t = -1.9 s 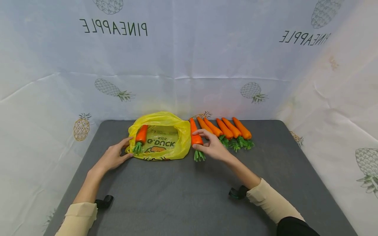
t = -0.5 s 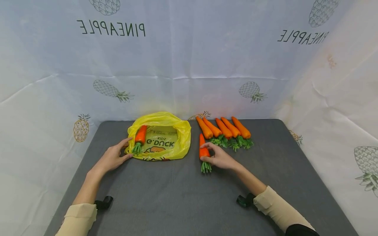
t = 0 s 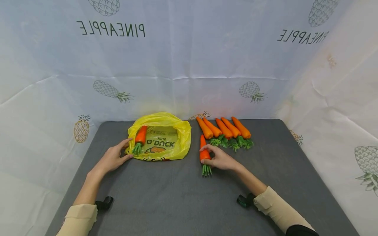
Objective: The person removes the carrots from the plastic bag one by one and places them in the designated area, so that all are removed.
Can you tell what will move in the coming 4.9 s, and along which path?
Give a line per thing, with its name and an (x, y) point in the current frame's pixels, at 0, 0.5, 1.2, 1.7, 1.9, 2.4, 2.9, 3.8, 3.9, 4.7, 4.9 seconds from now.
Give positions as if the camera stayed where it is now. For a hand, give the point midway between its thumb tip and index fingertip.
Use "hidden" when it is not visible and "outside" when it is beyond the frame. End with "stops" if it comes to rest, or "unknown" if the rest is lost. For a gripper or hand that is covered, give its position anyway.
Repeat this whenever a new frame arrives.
right hand: (201, 158) (202, 158) (205, 156) (204, 149) (201, 145) (193, 137) (185, 131) (162, 132) (159, 133) (141, 137) (139, 138)

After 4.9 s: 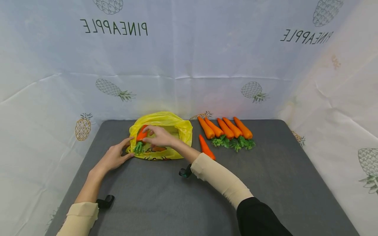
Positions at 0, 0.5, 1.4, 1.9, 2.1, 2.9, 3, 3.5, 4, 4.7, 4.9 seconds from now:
orange carrot with green stalks: (141, 136) (142, 136) (142, 137) (143, 137) (144, 137) (147, 136) (147, 137) (151, 139) (165, 137) (197, 138) (204, 139)
right hand: (140, 137) (138, 139) (134, 141) (136, 142) (137, 142) (142, 141) (142, 142) (148, 144) (165, 143) (199, 142) (207, 144)

